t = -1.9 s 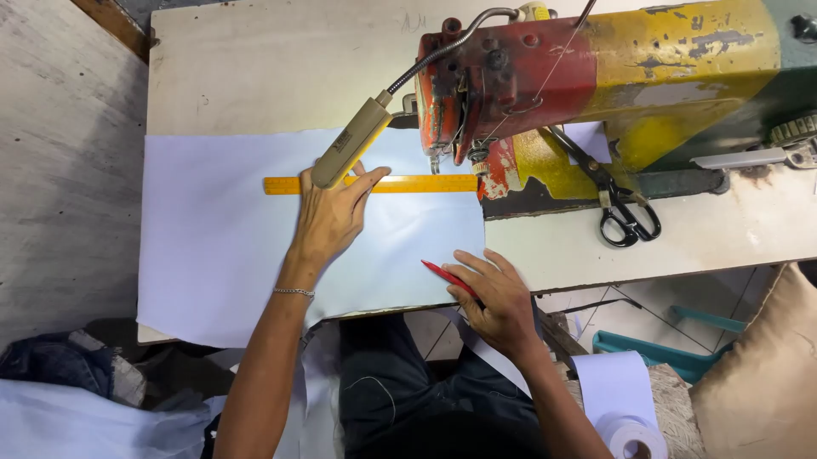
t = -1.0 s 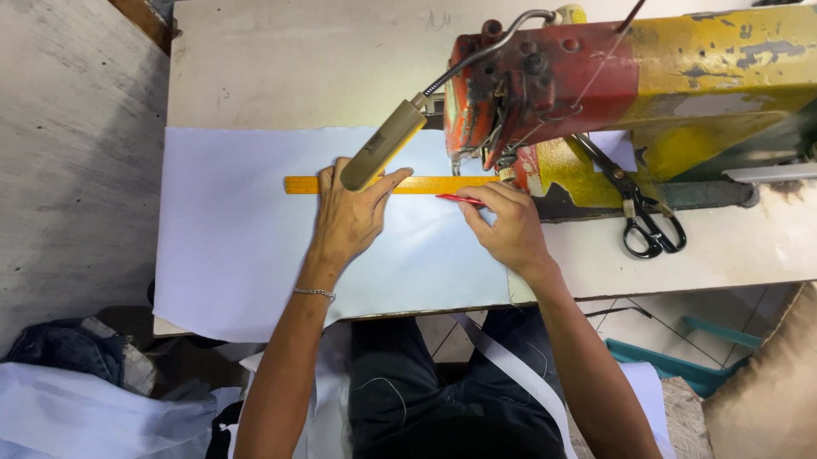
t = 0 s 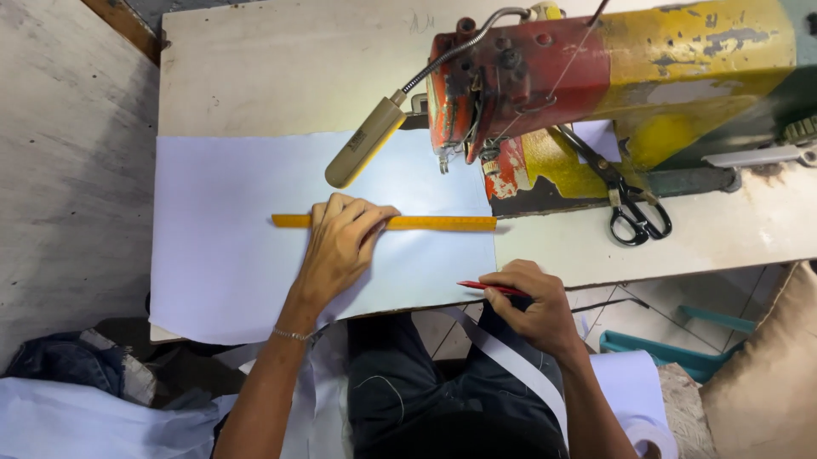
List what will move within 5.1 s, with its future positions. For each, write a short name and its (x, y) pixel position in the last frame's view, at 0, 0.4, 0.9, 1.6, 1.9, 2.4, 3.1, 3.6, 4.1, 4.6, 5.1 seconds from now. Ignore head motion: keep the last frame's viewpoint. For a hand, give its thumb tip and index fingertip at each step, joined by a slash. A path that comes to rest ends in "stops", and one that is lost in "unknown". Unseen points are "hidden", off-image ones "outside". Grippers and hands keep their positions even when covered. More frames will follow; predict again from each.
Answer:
orange ruler: (384, 222) (386, 229) (385, 228) (385, 229) (352, 242) (508, 275) (553, 189) stops
red pen: (490, 288) (486, 288) (502, 259) (461, 244) (563, 237) (748, 204) (744, 196) (733, 186) stops
small white fabric strip: (596, 139) (596, 139) (596, 139) (596, 139) (596, 139) (596, 139) (596, 139) (627, 164) (490, 268) (491, 323) (531, 266)
left hand: (383, 225)/(399, 216) (381, 231)/(398, 222) (381, 230)/(395, 221) (383, 229)/(395, 220) (347, 238)/(359, 236) (514, 256)/(530, 257) (596, 120)/(599, 119) (620, 157)/(618, 162) (475, 284)/(470, 282) (474, 261)/(470, 229) (413, 208)/(416, 198)
right hand: (486, 290)/(477, 283) (480, 290)/(472, 280) (485, 264)/(481, 247) (450, 244)/(443, 236) (559, 250)/(549, 228) (730, 217)/(727, 209) (716, 217)/(727, 201) (716, 217)/(740, 191) (478, 267)/(467, 261) (489, 324)/(467, 311) (530, 281)/(506, 261)

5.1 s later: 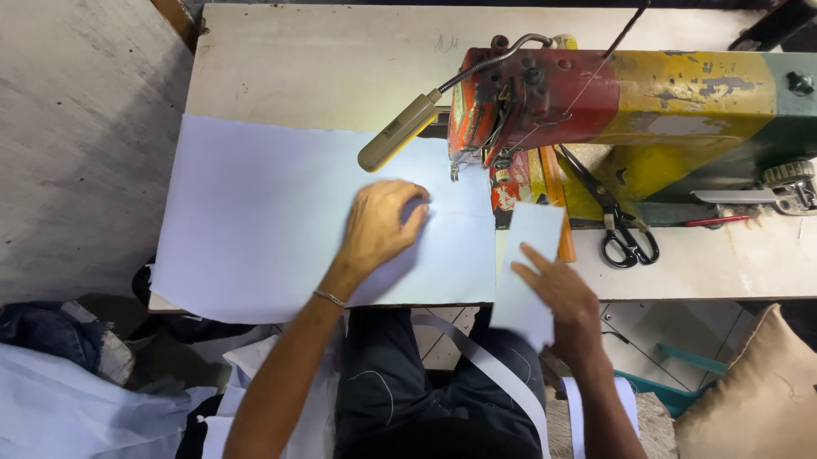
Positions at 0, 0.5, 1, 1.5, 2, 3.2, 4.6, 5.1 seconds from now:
small white fabric strip: (529, 274) (486, 223) (485, 232) (465, 217) (473, 209) (481, 203) (466, 220) (466, 220)
left hand: (425, 207)/(428, 198) (426, 216)/(430, 208) (450, 221)/(454, 215) (407, 199)/(404, 162) (361, 192)/(350, 167) (436, 227)/(446, 214) (436, 230)/(439, 205) (437, 228)/(440, 204)
right hand: (530, 283)/(510, 262) (496, 258)/(471, 203) (500, 228)/(480, 212) (477, 219)/(457, 199) (475, 261)/(460, 199) (484, 213)/(475, 200) (476, 225)/(457, 216) (471, 230)/(458, 220)

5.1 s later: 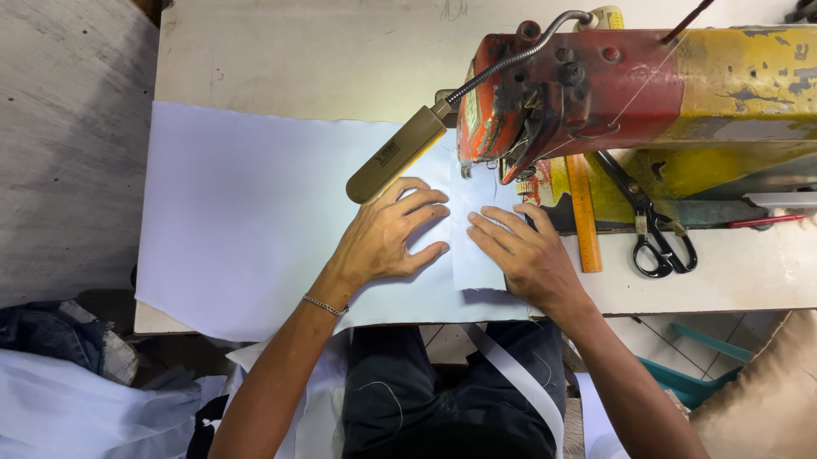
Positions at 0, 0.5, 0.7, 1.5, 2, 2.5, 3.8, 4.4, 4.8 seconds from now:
large white fabric panel: (332, 222) (331, 222) (332, 222) (334, 222) (337, 225) (338, 225) (337, 253) stops
small white fabric strip: (476, 222) (478, 220) (479, 220) (481, 207) (477, 219) (476, 218) (475, 269) stops
left hand: (444, 244)/(448, 214) (444, 245)/(447, 215) (444, 244)/(448, 215) (454, 262)/(458, 218) (459, 290)/(459, 226) (452, 265)/(460, 223) (459, 307)/(457, 271) stops
right hand: (483, 244)/(468, 232) (476, 244)/(468, 228) (488, 239)/(469, 228) (485, 216)/(495, 210) (487, 274)/(470, 255) (488, 270)/(469, 259) (472, 213)/(477, 194) (479, 234)/(479, 223) (475, 218)/(477, 195)

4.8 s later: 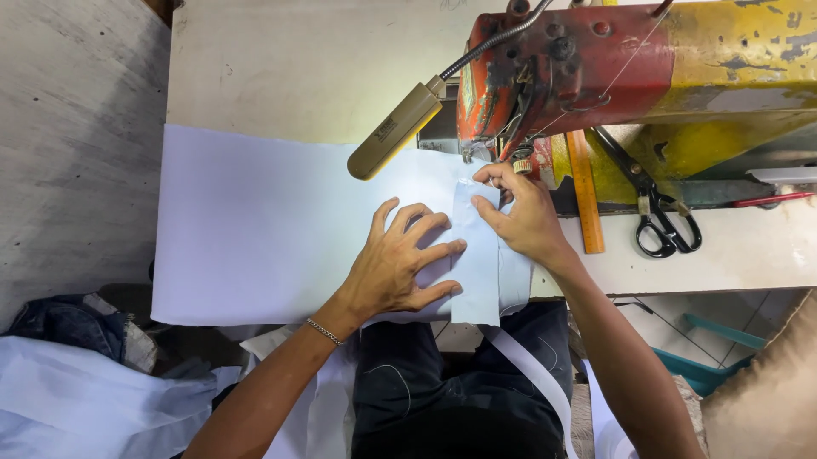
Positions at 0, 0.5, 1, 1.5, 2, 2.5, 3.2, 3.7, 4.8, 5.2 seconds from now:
large white fabric panel: (342, 233) (342, 232) (343, 229) (339, 228) (340, 226) (341, 207) stops
small white fabric strip: (476, 252) (476, 250) (477, 242) (477, 241) (478, 235) (480, 206) (485, 206) (487, 208) (486, 205) (488, 198)
left hand: (461, 285)/(461, 250) (465, 284)/(464, 247) (463, 277)/(463, 242) (462, 276)/(463, 243) (462, 269)/(465, 235) (464, 237)/(464, 205) (467, 239)/(468, 205) (469, 241)/(468, 205) (468, 241)/(469, 204) (468, 233)/(469, 197)
right hand: (477, 202)/(480, 179) (472, 197)/(468, 168) (485, 177)/(487, 159) (477, 174)/(478, 173) (470, 209)/(473, 187) (482, 169)/(477, 146) (489, 165)/(483, 150) (530, 173)/(530, 164) (733, 188)/(777, 167) (726, 189)/(769, 175)

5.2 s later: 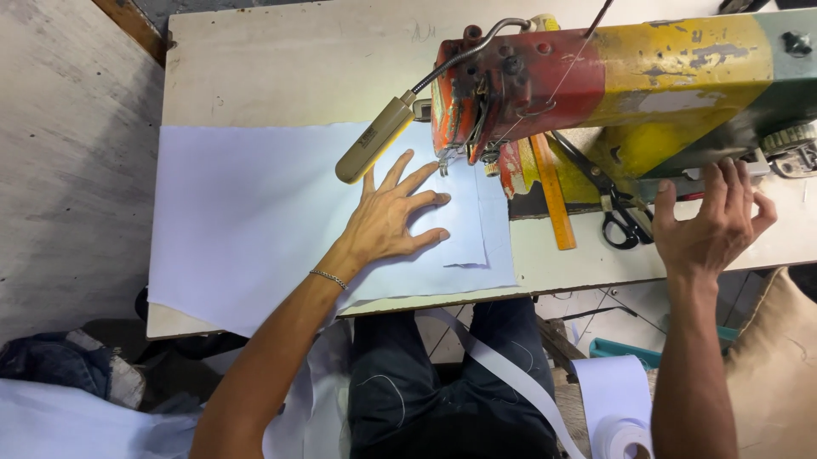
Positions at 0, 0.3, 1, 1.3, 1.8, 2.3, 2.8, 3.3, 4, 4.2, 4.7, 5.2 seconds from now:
large white fabric panel: (331, 219) (332, 217) (327, 205) (326, 200) (332, 205) stops
small white fabric strip: (462, 203) (462, 203) (454, 195) (458, 187) (465, 179) (463, 184) (449, 166) (445, 167) (457, 183) stops
left hand: (446, 236)/(445, 204) (447, 236)/(441, 192) (444, 223)/(434, 187) (443, 217)/(434, 181) (451, 235)/(436, 182) (449, 239)/(441, 186) (438, 178)/(427, 187) (437, 180)/(433, 184) (427, 203)/(440, 185) (426, 204)/(439, 183) (441, 226)/(441, 183) (446, 237)/(440, 185)
right hand: (671, 181)/(704, 167) (468, 206)/(466, 198) (453, 208)/(446, 193) (450, 244)/(449, 213) (488, 181)/(491, 191) (457, 229)/(455, 224) (449, 233)/(460, 237) (450, 217)/(446, 198) (459, 233)/(471, 227) (455, 233)/(468, 237) (468, 221)/(468, 200) (461, 227)/(453, 223)

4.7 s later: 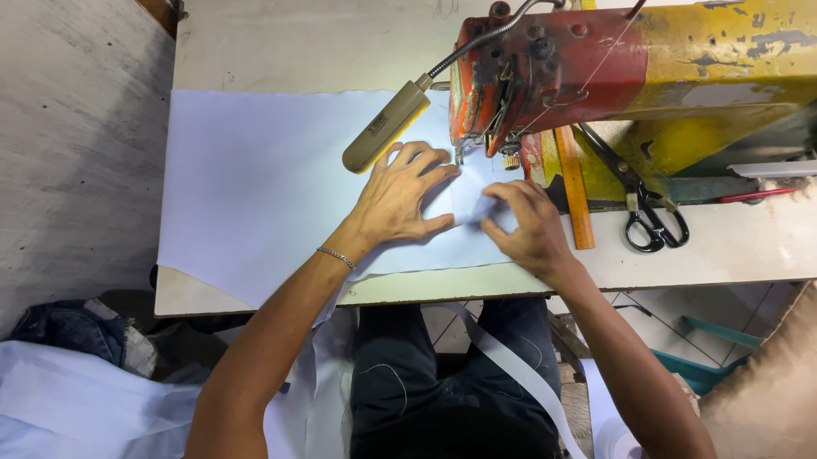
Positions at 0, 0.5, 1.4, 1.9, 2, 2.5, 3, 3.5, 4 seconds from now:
large white fabric panel: (342, 186) (344, 185) (336, 171) (342, 164) (343, 167) (340, 168) (340, 165) (342, 151) (347, 140)
small white fabric strip: (474, 170) (475, 170) (477, 163) (472, 161) (470, 161) (473, 159) (472, 160) (475, 153) (476, 151)
left hand: (454, 219)/(457, 174) (459, 231)/(456, 175) (454, 197)/(454, 163) (322, 147)/(301, 116) (332, 149)/(309, 118) (429, 189)/(446, 174) (454, 206)/(447, 176) (453, 196)/(446, 161) (458, 187)/(454, 147)
right hand: (483, 214)/(485, 193) (475, 221)/(467, 216) (471, 215)/(468, 209) (477, 186)/(476, 185) (479, 178)/(477, 176) (470, 209)/(465, 203) (472, 212)/(465, 206) (474, 202)/(467, 196) (474, 189)/(468, 186)

